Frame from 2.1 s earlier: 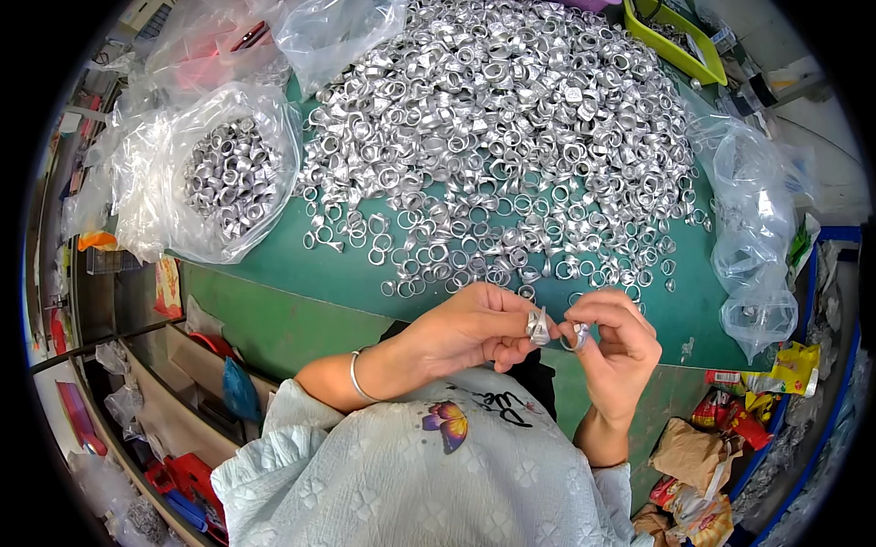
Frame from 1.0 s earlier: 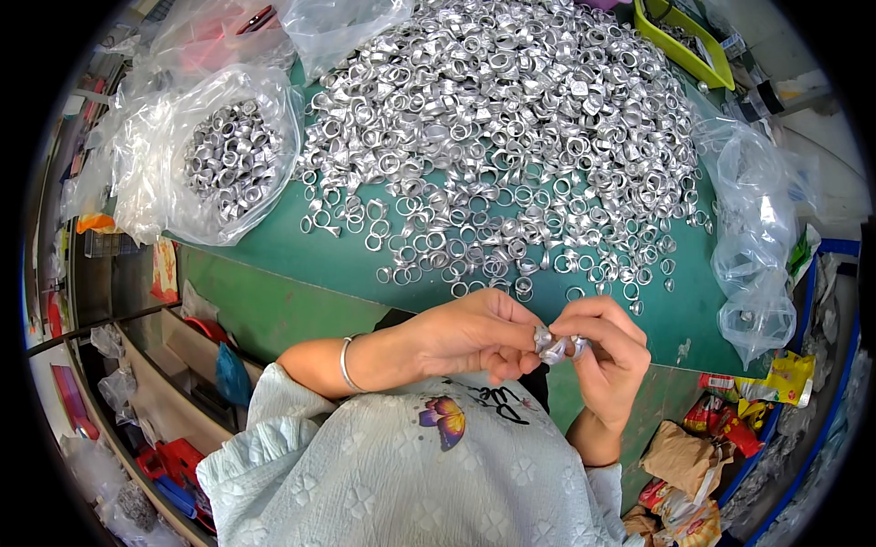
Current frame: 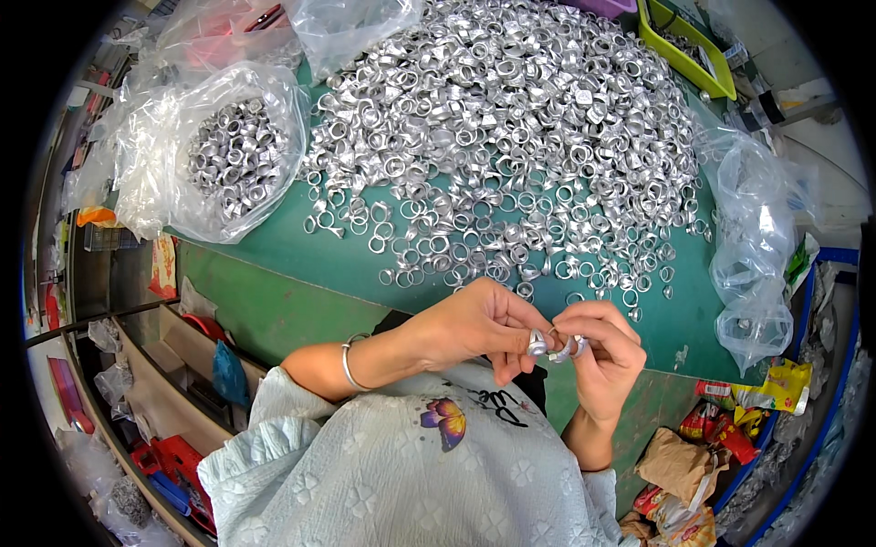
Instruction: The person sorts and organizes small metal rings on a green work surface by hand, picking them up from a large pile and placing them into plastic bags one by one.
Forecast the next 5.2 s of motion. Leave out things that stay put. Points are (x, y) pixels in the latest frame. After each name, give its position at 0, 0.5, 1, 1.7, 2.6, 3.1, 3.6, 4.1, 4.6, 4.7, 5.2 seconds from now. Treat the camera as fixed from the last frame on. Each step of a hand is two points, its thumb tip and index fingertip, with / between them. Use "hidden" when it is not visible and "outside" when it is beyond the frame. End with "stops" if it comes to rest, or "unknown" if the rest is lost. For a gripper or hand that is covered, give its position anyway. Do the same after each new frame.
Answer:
clear plastic bag with a few rings: (356, 30) (356, 30) (345, 16) (327, 56) (342, 69) (330, 34) (324, 43) stops
silver ring: (572, 347) (574, 251) hidden hidden hidden hidden hidden hidden hidden hidden hidden
few silver signet rings: hidden hidden hidden hidden hidden (360, 50) (375, 178) (480, 257) (500, 286) (497, 288) (484, 319)
silver signet ring: hidden hidden hidden hidden hidden hidden (407, 139) (519, 253) (527, 293) (522, 305) (516, 335)
left hand: (544, 342)/(549, 347) (493, 225)/(512, 209) (332, 77)/(344, 60) (311, 84)/(317, 76) (346, 97)/(348, 93) (366, 67)/(378, 42) (348, 167)/(396, 143) (462, 230)/(514, 235) (476, 254)/(526, 265) (474, 257)/(523, 272) (465, 278)/(512, 302)
right hand: (568, 334)/(559, 321) (572, 251)/(569, 236) (506, 173)/(497, 145) (354, 107)/(359, 103) (372, 100)/(372, 99) (376, 90)/(375, 78) (419, 141)/(402, 116) (516, 266)/(526, 245) (529, 298)/(528, 258) (528, 304)/(525, 267) (515, 332)/(512, 315)

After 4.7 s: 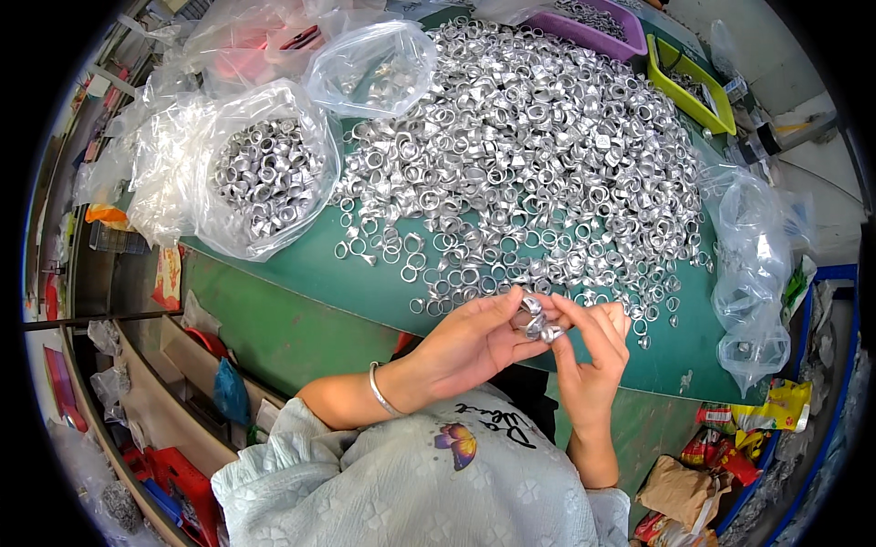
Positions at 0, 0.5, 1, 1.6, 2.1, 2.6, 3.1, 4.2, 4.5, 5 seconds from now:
few silver signet rings: (531, 316) (520, 344) (514, 369) (528, 359) (500, 314) (498, 307) (506, 309) (518, 358) (479, 315) (412, 241)
silver signet ring: (552, 332) (547, 359) (546, 392) (546, 396) (566, 351) (555, 347) (558, 350) hidden hidden hidden
left hand: (512, 287)/(554, 302) (504, 307)/(546, 329) (503, 331)/(544, 357) (518, 332)/(547, 350) (523, 328)/(539, 304) (516, 316)/(535, 297) (512, 314)/(539, 297) (521, 314)/(544, 337) (528, 360)/(538, 370) (421, 225)/(439, 218)
right hand: (555, 332)/(556, 297) (545, 356)/(545, 340) (546, 384)/(545, 367) (536, 378)/(535, 369) (549, 333)/(552, 326) (536, 326)/(532, 317) (536, 333)/(535, 325) (511, 343)/(529, 336) (525, 358)/(526, 339) (522, 339)/(528, 317)

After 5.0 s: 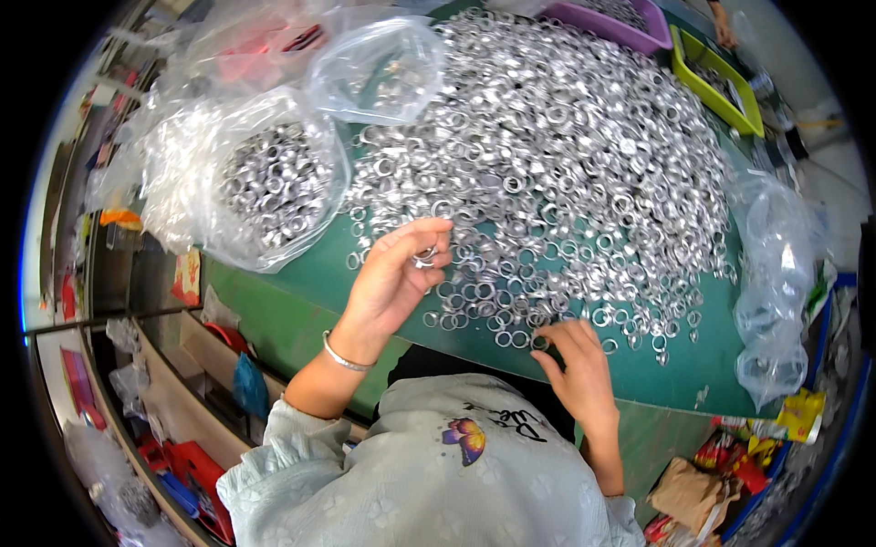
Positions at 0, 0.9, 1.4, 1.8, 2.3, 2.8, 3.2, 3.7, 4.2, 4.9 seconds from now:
silver ring: hidden hidden hidden hidden hidden hidden (596, 270) (589, 316) (563, 308) (574, 309)
left hand: (434, 240)/(453, 232) (557, 289)/(581, 272) (548, 345)/(580, 316) (548, 299)/(556, 259) (537, 313)/(550, 278) (524, 304)/(541, 285) (529, 274)/(543, 260) (577, 330)/(594, 300) (562, 326)/(573, 303) (569, 322)/(585, 291)
right hand: (538, 355)/(545, 333) (588, 325)/(611, 296) (634, 335)/(634, 318) (586, 303)/(608, 266) (619, 321)/(626, 307) (589, 273)/(584, 266) (597, 280)/(597, 273) (587, 324)/(585, 315) (609, 284)/(611, 273) (582, 318)/(581, 310)

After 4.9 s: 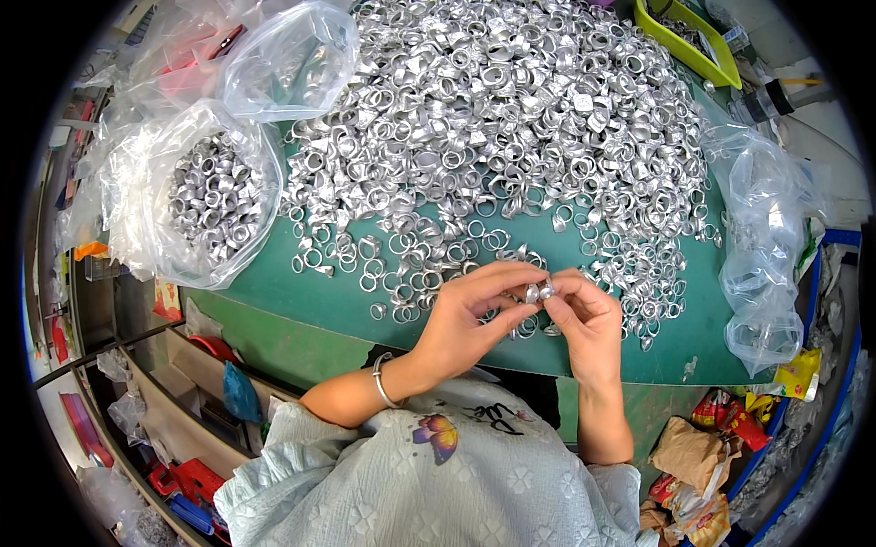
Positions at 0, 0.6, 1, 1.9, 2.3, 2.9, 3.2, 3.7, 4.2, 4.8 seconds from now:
silver ring: (531, 293) (533, 306) (535, 309) (512, 297) (497, 295) (507, 308) (509, 311) (516, 321) hidden hidden
silver ring: (546, 291) (546, 304) (546, 309) (524, 299) (511, 295) (519, 308) (522, 310) (530, 319) hidden hidden
left hand: (526, 308)/(542, 272) (525, 320)/(546, 284) (527, 325)/(539, 267) (517, 314)/(528, 282) (506, 314)/(513, 280) (506, 322)/(522, 293) (510, 327)/(522, 289) (510, 333)/(528, 299) (480, 276)/(489, 263) (502, 246)/(506, 224)
right hand: (542, 302)/(540, 292) (543, 315)/(544, 304) (541, 321)/(541, 308) (559, 296)/(558, 287) (524, 260)/(530, 240) (559, 273)/(566, 268) (534, 322)/(536, 303) (526, 331)/(528, 318) (574, 259)/(570, 247) (558, 289)/(559, 277)

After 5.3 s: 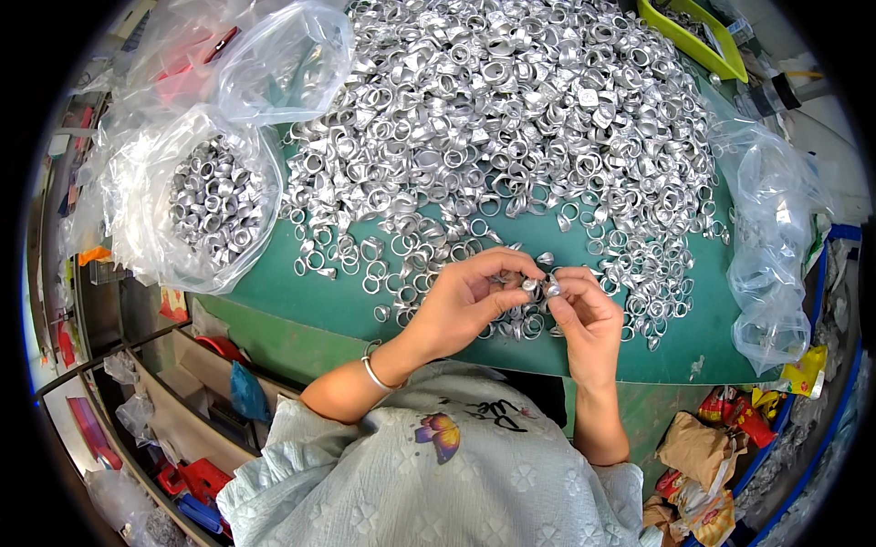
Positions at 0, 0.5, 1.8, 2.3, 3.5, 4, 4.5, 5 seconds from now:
silver ring: (530, 286) (491, 275) (497, 283) hidden hidden hidden hidden hidden
silver ring: hidden hidden hidden hidden (478, 273) (515, 303) (474, 321) hidden
left hand: (524, 298)/(536, 274) (488, 289)/(498, 265) (495, 289)/(500, 277) (493, 250)/(496, 231) (478, 271)/(497, 275) (493, 296)/(513, 305) (481, 287)/(505, 303) (445, 247)/(448, 226)
right hand: (544, 303)/(548, 288) (573, 282)/(580, 274) (569, 282)/(574, 270) (528, 273)/(528, 246) (538, 277)/(539, 259) (501, 315)/(505, 278) (495, 316)/(498, 290) (509, 254)/(513, 246)

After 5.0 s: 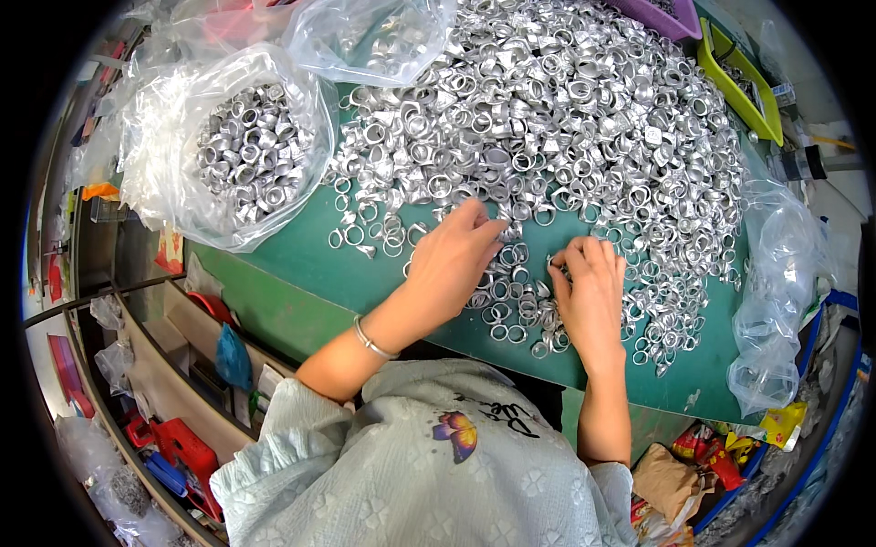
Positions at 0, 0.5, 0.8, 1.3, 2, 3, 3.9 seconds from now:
silver ring: (554, 261) (551, 250) (569, 279) (560, 313) (549, 303) hidden hidden
silver ring: hidden (519, 213) (533, 258) (540, 305) (528, 270) hidden hidden
left hand: (494, 246)/(501, 227) (507, 241)/(512, 230) (534, 248)/(540, 250) (546, 299)/(556, 294) (533, 277)/(549, 285) (455, 250)/(453, 239) (434, 252)/(438, 243)
right hand: (552, 265)/(557, 259) (557, 255)/(552, 250) (577, 284)/(563, 275) (562, 308)/(550, 302) (557, 305)/(551, 297) (501, 288)/(499, 259) (527, 279)/(530, 270)

